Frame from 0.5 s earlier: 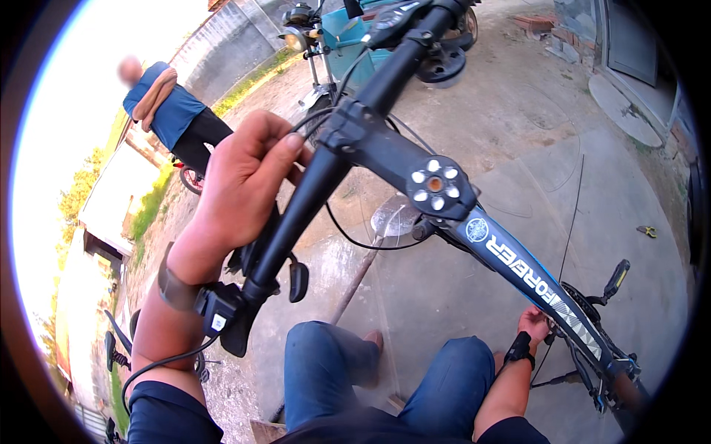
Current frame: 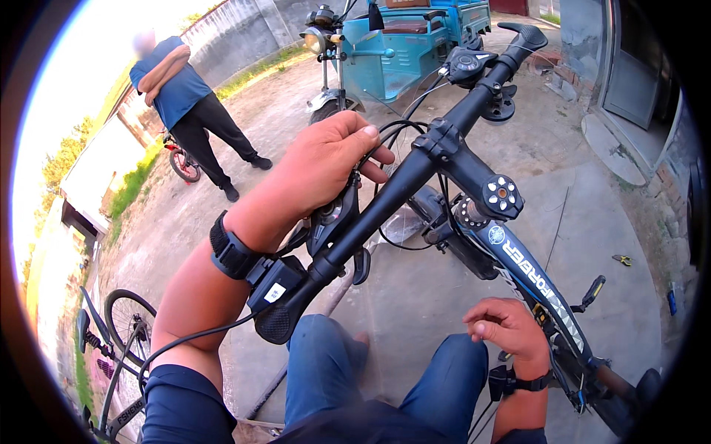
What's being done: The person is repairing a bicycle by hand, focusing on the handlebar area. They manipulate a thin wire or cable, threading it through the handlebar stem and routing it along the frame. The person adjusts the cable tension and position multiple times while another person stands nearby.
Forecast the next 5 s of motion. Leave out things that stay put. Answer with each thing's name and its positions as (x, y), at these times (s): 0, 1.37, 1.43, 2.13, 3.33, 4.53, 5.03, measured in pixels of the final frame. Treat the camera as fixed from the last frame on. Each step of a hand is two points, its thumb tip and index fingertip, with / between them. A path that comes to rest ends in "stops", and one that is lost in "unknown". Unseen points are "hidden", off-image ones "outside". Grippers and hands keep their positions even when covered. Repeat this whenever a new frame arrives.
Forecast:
thin black shift cable: (383, 129) (378, 156) (378, 155) (374, 159) (386, 142) (387, 132) (387, 132)
left hand: (371, 129)/(375, 146) (310, 296)/(304, 240) (317, 302)/(307, 239) (324, 304)/(310, 233) (326, 300)/(310, 231) (279, 262)/(297, 262) (338, 288)/(348, 286)
right hand: (477, 321)/(471, 317) (385, 147)/(377, 152) (384, 147)/(376, 151) (381, 150)/(372, 154) (400, 133)/(396, 129) (555, 265)/(560, 243) (520, 276)/(537, 242)

